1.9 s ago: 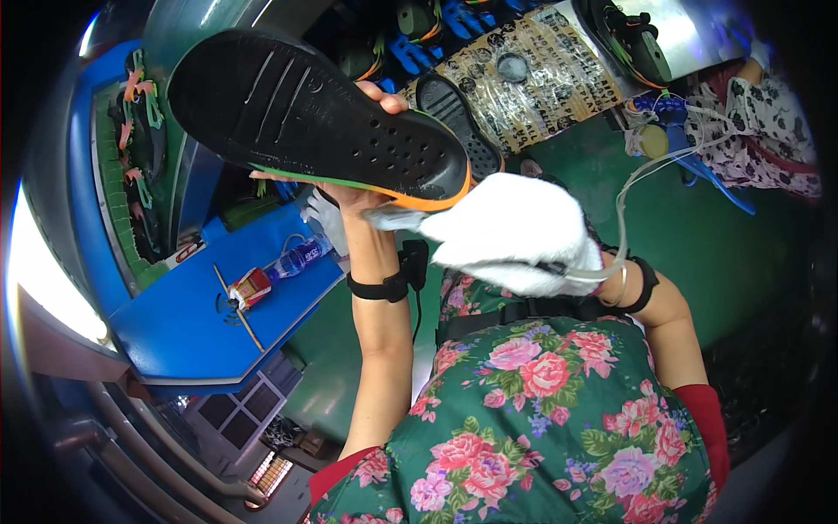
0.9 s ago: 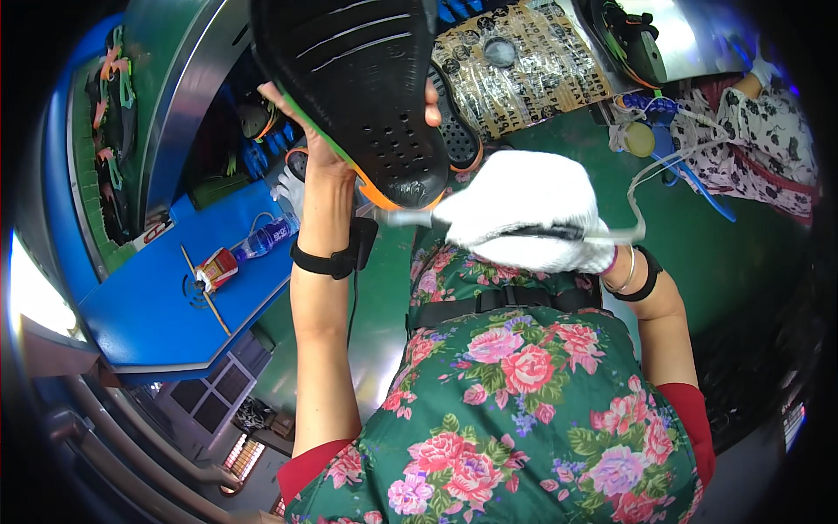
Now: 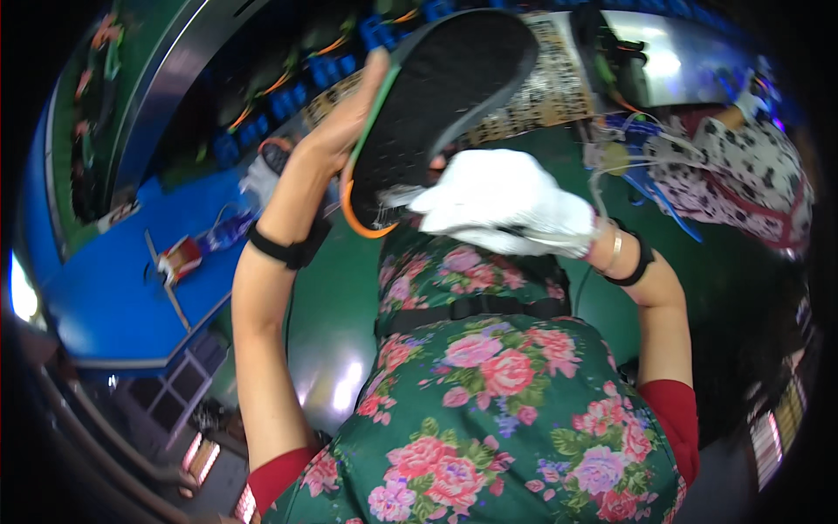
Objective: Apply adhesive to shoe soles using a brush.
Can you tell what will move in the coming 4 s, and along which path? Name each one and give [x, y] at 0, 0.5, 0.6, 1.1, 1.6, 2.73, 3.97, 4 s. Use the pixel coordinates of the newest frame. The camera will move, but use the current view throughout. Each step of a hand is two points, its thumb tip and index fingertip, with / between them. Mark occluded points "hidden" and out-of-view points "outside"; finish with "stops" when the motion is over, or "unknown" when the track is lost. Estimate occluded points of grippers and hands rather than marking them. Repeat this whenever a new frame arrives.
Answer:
glue brush with feed tube: [471, 214] [487, 165] [481, 181] [474, 175] [441, 143] [419, 243] [429, 236] [430, 244]
black sole with orange-green trim: [426, 111] [380, 129] [393, 129] [398, 144] [387, 145] [311, 107] [372, 107] [369, 101]
left hand: [375, 50]/[439, 92] [343, 145]/[392, 119] [357, 153]/[394, 135] [348, 162]/[405, 121] [346, 160]/[409, 125] [276, 115]/[348, 46] [291, 95]/[372, 82] [295, 93]/[370, 81]
right hand: [455, 240]/[437, 237] [449, 175]/[437, 165] [443, 193]/[428, 183] [468, 187]/[457, 167] [438, 174]/[411, 137] [408, 240]/[387, 232] [429, 260]/[402, 260] [430, 269]/[404, 270]

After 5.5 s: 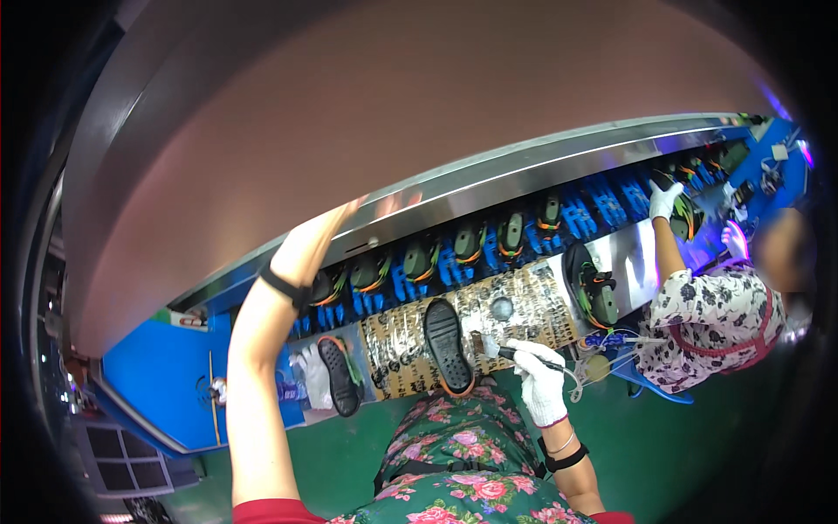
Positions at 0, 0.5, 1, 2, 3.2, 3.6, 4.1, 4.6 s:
glue brush with feed tube: [521, 356] [524, 360] [484, 354] [456, 376] [469, 394] [463, 408] [474, 400] [477, 400]
black sole with orange-green trim: hidden [390, 146] [392, 317] [441, 371] [411, 347] [407, 332] [402, 330] [394, 323]
left hand: [377, 133]/[390, 135] [366, 124]/[370, 132] [392, 336]/[404, 330] [391, 371]/[435, 347] [356, 350]/[445, 348] [358, 343]/[440, 330] [348, 343]/[427, 320] [329, 339]/[427, 316]
right hand: [520, 359]/[518, 345] [526, 363]/[525, 349] [493, 360]/[483, 339] [450, 393]/[435, 377] [461, 409]/[452, 396] [447, 418]/[441, 410] [470, 408]/[467, 400] [471, 410]/[470, 400]

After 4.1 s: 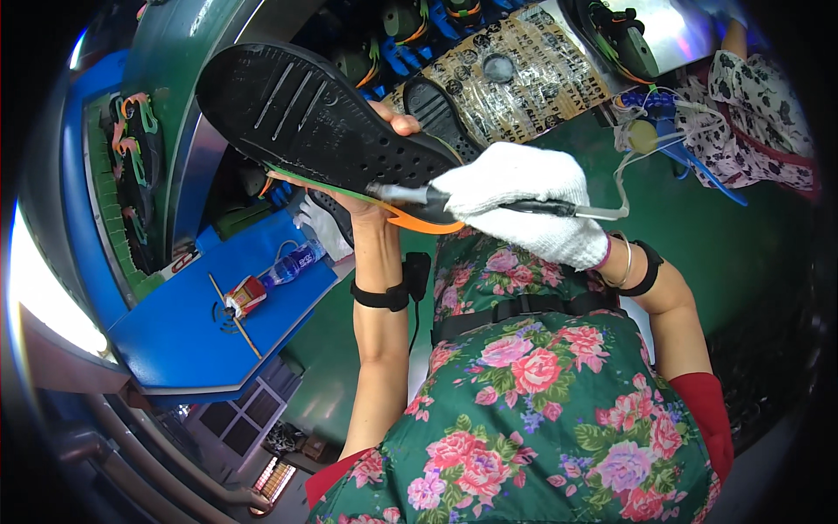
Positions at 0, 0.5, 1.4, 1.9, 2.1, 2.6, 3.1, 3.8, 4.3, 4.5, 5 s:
glue brush with feed tube: [471, 202] [477, 201] [465, 235] [508, 203] [496, 223] [501, 228] [493, 251] [515, 221] [500, 250] [499, 222] [511, 147]
black sole with orange-green trim: [334, 138] [318, 134] [321, 121] [335, 120] [337, 115] [331, 119] [344, 117] [376, 110] [432, 126] [445, 128] [443, 144]
left hand: [274, 193]/[362, 108] [257, 201]/[353, 102] [262, 184]/[347, 92] [263, 191]/[371, 93] [263, 185]/[384, 95] [282, 155]/[384, 110] [274, 161]/[408, 103] [269, 140]/[405, 73] [340, 100]/[458, 92] [368, 90]/[466, 99] [402, 150]/[439, 123]
right hand: [471, 216]/[460, 205] [473, 219]/[465, 204] [462, 251]/[441, 243] [502, 208]/[497, 201] [490, 230]/[484, 219] [498, 238]/[492, 225] [484, 263]/[470, 256] [502, 232]/[497, 223] [494, 265]/[475, 264] [498, 238]/[475, 237] [490, 156]/[476, 141]

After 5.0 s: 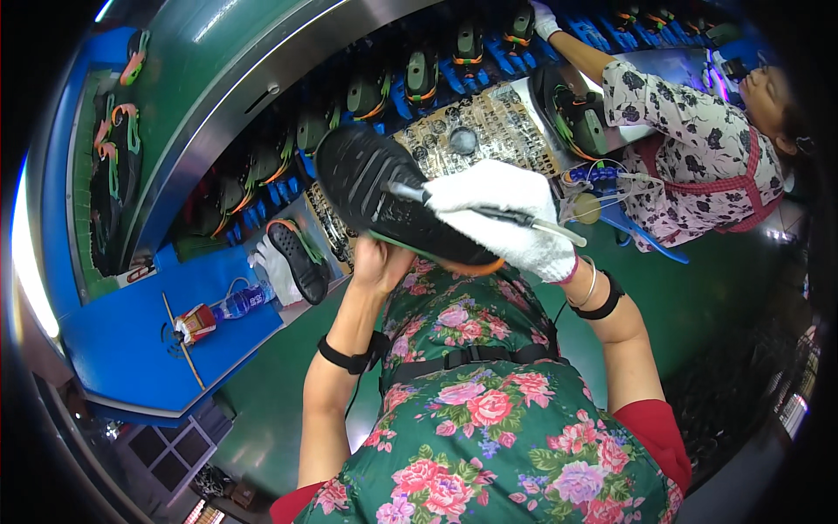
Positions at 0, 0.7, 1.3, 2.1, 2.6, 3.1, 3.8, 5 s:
glue brush with feed tube: [471, 208] [450, 207] [425, 211] [424, 247] [424, 294] [429, 267] [415, 303] [430, 186]
black sole with orange-green trim: [406, 203] [394, 204] [392, 206] [346, 187] [340, 200] [339, 200] [368, 205] [119, 166]
left hand: [369, 204]/[405, 184] [341, 213]/[410, 174] [354, 215]/[413, 189] [304, 203]/[374, 145] [281, 205]/[369, 145] [272, 205]/[375, 157] [307, 186]/[373, 173] [130, 198]/[155, 133]
right hand: [453, 215]/[444, 201] [444, 223]/[434, 204] [426, 235]/[399, 214] [426, 267]/[414, 252] [416, 309]/[407, 299] [420, 283]/[415, 269] [423, 326]/[399, 320] [433, 194]/[423, 173]

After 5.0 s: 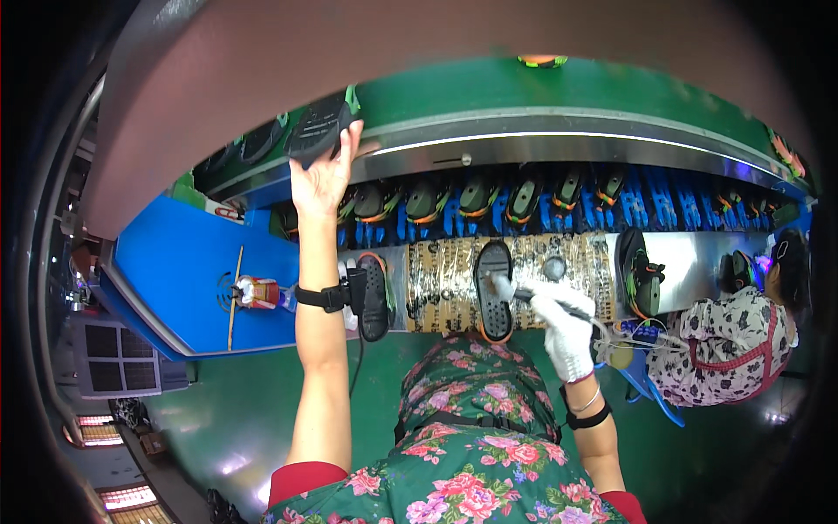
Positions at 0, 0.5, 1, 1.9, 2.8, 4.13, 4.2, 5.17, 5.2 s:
glue brush with feed tube: [540, 299] [557, 323] [580, 318] [547, 291] [532, 316] [522, 356] [518, 361] [537, 354] [537, 355]
black sole with orange-green trim: [323, 124] hidden hidden [358, 109] [358, 109] hidden hidden hidden hidden
black sole with orange-green trim: hidden hidden [454, 170] [509, 310] [486, 300] [486, 265] [482, 264] [484, 255] [485, 253]
left hand: [287, 151]/[346, 121] [534, 81]/[527, 69] [432, 223]/[425, 203] [459, 295]/[508, 280] [439, 288]/[502, 284] [431, 261]/[515, 272] [429, 260]/[513, 267] [453, 247]/[512, 261] [453, 248]/[513, 261]
right hand: [539, 305]/[539, 287] [552, 323]/[553, 311] [591, 320]/[589, 309] [528, 309]/[535, 279] [529, 331]/[526, 310] [515, 363]/[515, 348] [506, 369]/[506, 356] [529, 361]/[531, 353] [530, 361]/[531, 352]

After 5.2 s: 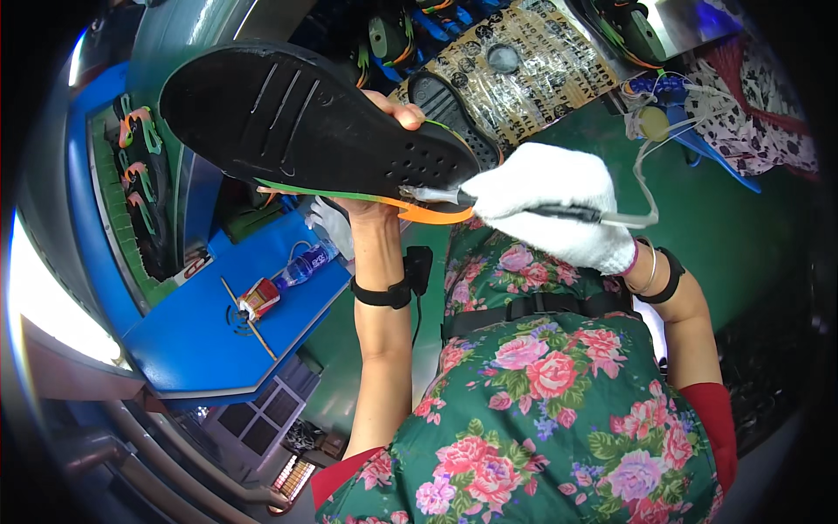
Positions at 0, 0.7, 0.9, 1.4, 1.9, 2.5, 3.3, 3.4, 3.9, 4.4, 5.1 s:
glue brush with feed tube: [500, 204] [496, 217] [491, 214] [519, 218] [518, 232] [523, 229] [534, 238] [515, 224] [516, 243] [515, 145] [515, 180]
black sole with orange-green trim: [323, 134] [339, 114] [348, 110] [348, 101] [340, 85] [359, 78] [398, 103] [402, 107] [451, 129] [442, 127] [441, 151]
left hand: [284, 166]/[368, 108] [278, 183]/[375, 91] [283, 173]/[387, 86] [268, 181]/[397, 83] [284, 154]/[412, 86] [251, 151]/[414, 60] [284, 106]/[421, 57] [292, 103]/[429, 62] [374, 92]/[461, 93] [358, 108]/[444, 86] [379, 200]/[432, 149]
right hand: [496, 217]/[486, 208] [488, 261]/[472, 253] [494, 237]/[485, 219] [516, 224]/[510, 209] [512, 246]/[505, 235] [517, 247]/[507, 239] [511, 253]/[502, 242] [498, 238]/[479, 225] [518, 269]/[498, 262] [521, 160]/[503, 140] [506, 193]/[494, 179]

